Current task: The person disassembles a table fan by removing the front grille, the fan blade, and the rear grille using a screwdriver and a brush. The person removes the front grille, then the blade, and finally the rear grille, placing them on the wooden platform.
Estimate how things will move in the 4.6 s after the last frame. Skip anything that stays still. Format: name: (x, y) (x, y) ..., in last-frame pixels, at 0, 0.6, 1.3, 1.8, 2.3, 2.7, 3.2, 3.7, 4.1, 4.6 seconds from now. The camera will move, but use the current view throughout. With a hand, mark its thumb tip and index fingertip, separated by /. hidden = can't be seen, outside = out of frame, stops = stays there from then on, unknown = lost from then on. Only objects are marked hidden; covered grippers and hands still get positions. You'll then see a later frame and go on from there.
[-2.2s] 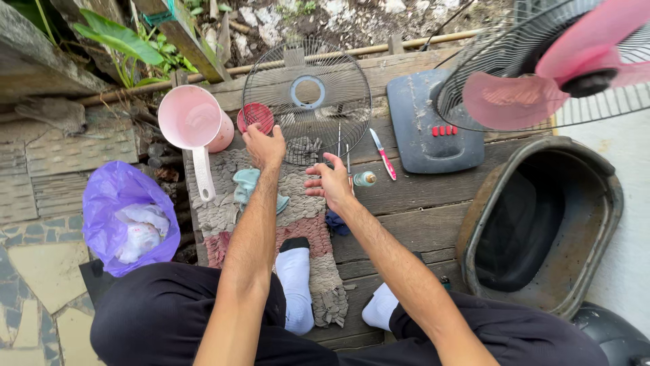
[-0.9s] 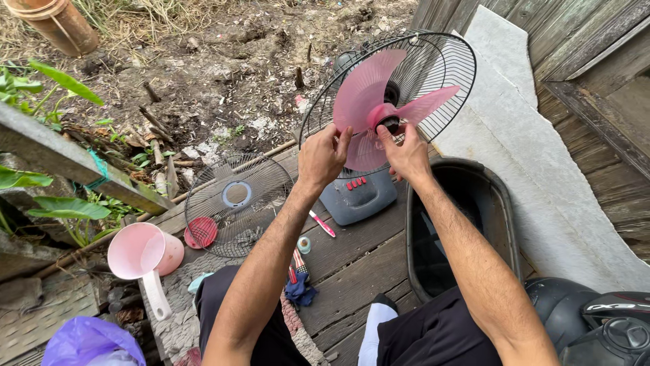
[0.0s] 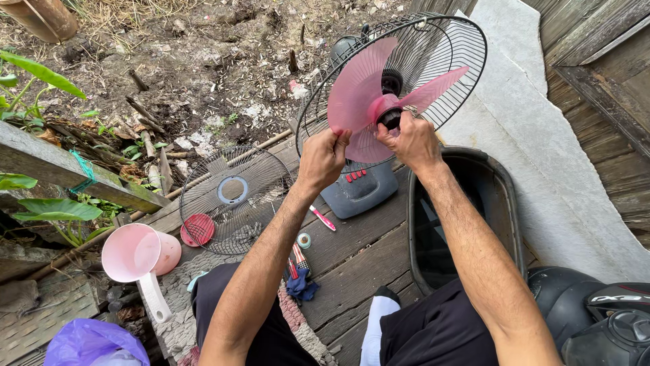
table fan with pink blades: (381, 106) (380, 108) (383, 109) (383, 107) (383, 103) (380, 100) (379, 100) (382, 87) (382, 81) (382, 81)
left hand: (350, 133)/(345, 141) (348, 137)/(344, 147) (352, 133)/(350, 138) (357, 139)/(351, 144) (357, 142)/(351, 148) (358, 144)/(351, 151) (372, 139)/(366, 144) (375, 138)/(370, 139) (373, 137)/(367, 140) (366, 121)/(364, 124)
right hand: (375, 128)/(401, 130) (374, 130)/(403, 128) (380, 135)/(409, 120) (408, 105)/(381, 135) (404, 104)/(391, 122) (399, 104)/(393, 118) (414, 97)/(393, 114) (414, 102)/(405, 113) (409, 100)/(408, 109) (402, 100)/(409, 107)

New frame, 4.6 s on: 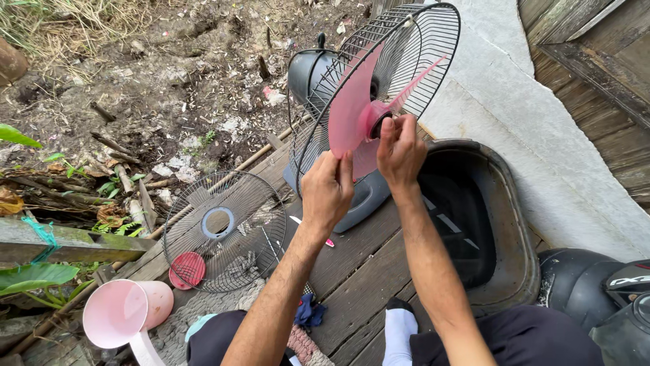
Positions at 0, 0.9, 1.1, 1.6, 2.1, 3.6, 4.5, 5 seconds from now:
left hand: (349, 154)/(347, 156) (333, 162)/(336, 156) (337, 158)/(340, 151) (354, 163)/(351, 157) (364, 158)/(360, 154) (355, 163)/(357, 153) (368, 161)/(368, 148) (354, 160)/(357, 149)
right hand: (386, 119)/(395, 122) (375, 126)/(391, 127) (385, 124)/(392, 129) (408, 103)/(389, 128) (409, 110)/(395, 126) (417, 99)/(392, 142) (412, 112)/(395, 135) (406, 110)/(390, 136)

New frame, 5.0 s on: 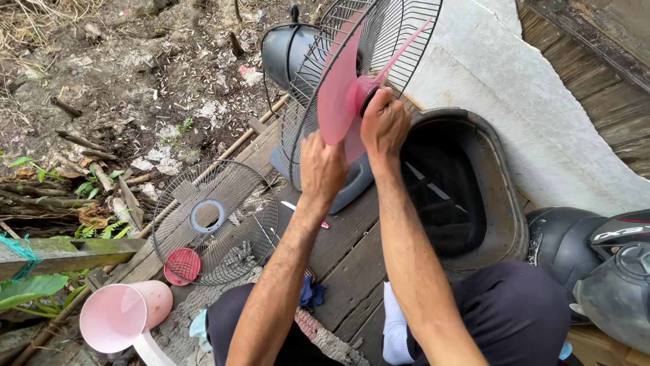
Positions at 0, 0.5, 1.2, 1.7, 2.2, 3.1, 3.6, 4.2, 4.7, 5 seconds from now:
table fan with pink blades: (348, 87) (348, 92) (347, 111) (336, 112) (323, 110) (339, 123) (335, 121) stops
left hand: (338, 144)/(340, 133) (345, 149)/(330, 127) (285, 185)/(270, 174) (247, 151)/(242, 135) (230, 130)/(232, 118) (357, 142)/(325, 146) (347, 130)/(321, 143) (336, 130)/(329, 147) (347, 128)/(331, 145) (344, 128)/(327, 142)
right hand: (387, 88)/(373, 116) (417, 58)/(425, 48) (412, 67)/(414, 59) (413, 98)/(416, 89) (398, 118)/(401, 113) (395, 67)/(422, 34) (377, 49)/(382, 34) (373, 72)/(387, 37) (359, 127)/(366, 112) (362, 127)/(370, 130)

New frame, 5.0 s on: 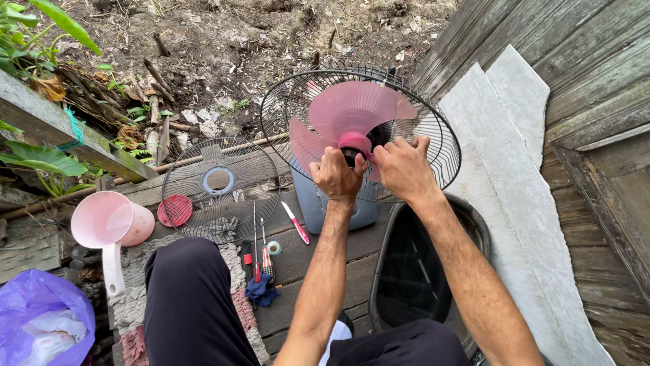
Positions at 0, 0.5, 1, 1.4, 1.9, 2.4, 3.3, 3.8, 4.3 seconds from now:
left hand: (361, 151)/(343, 157) (352, 148)/(339, 159) (360, 151)/(339, 161) (349, 143)/(333, 156) (353, 141)/(335, 153) (346, 147)/(356, 168) (325, 152)/(312, 135) (324, 155)/(324, 137) (332, 150)/(335, 140)
right hand: (376, 158)/(382, 163) (371, 158)/(375, 161) (375, 160)/(375, 165) (368, 161)/(369, 167) (364, 161)/(368, 168) (366, 161)/(368, 165) (360, 165)/(360, 177) (369, 150)/(349, 163) (372, 143)/(355, 159)

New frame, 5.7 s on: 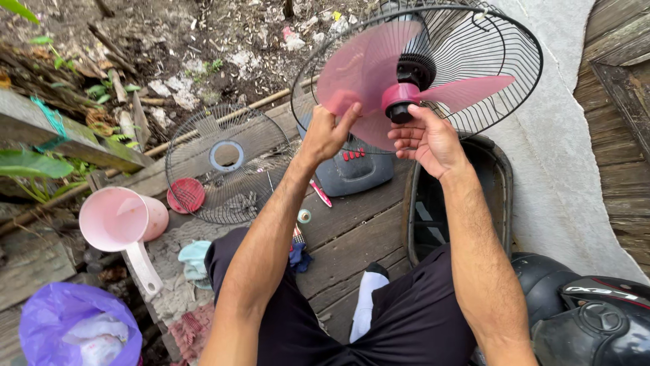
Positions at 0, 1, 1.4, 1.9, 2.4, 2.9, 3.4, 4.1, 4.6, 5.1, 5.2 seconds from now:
table fan with pink blades: (398, 94) (409, 66) (416, 60) (417, 54) (411, 62) (410, 69) (406, 82) (414, 65) (414, 64) (407, 74) (408, 75)
left hand: (359, 106)/(359, 102) (403, 109)/(388, 111) (406, 97)/(394, 103) (409, 95)/(398, 106) (404, 101)/(395, 102) (403, 116)/(396, 106) (382, 137)/(381, 137) (391, 130)/(389, 133) (391, 121)/(387, 132) (380, 121)/(376, 120) (385, 129)/(378, 123)
right hand: (415, 106)/(398, 123) (445, 83)/(434, 98) (441, 77)/(434, 91) (440, 74)/(446, 70) (440, 83)/(441, 86) (448, 76)/(430, 89) (455, 86)/(437, 94) (453, 79)/(439, 89) (455, 77)/(442, 87) (446, 106)/(415, 117) (444, 107)/(414, 120)

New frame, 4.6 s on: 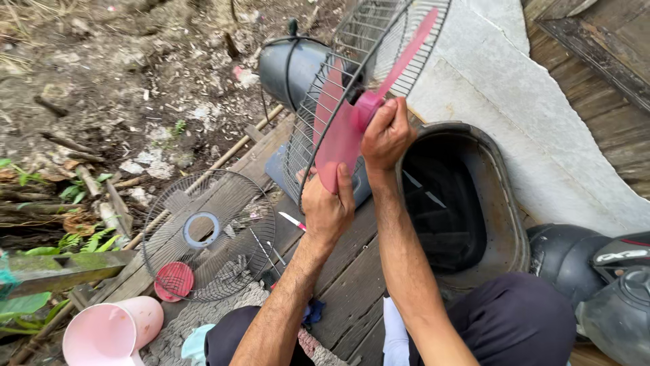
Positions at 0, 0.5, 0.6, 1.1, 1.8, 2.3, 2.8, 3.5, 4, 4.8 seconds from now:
table fan with pink blades: (348, 102) (346, 113) (347, 113) (347, 118) (335, 132) (327, 150) (316, 168) (315, 182) (325, 174) (315, 158)
left hand: (344, 165)/(346, 175) (333, 171)/(331, 168) (340, 175)/(334, 170) (339, 195)/(326, 196) (303, 179)/(283, 177) (343, 169)/(316, 168) (328, 178)/(297, 178) (327, 186)/(296, 184) (330, 183)/(303, 184) (331, 175)/(298, 180)
right hand: (394, 99)/(387, 110) (398, 127)/(374, 144) (396, 128)/(374, 147) (396, 133)/(396, 142) (441, 98)/(457, 87) (443, 133)/(451, 133) (422, 158)/(431, 168) (406, 184)/(410, 184) (366, 194)/(370, 178) (327, 194)/(328, 178)

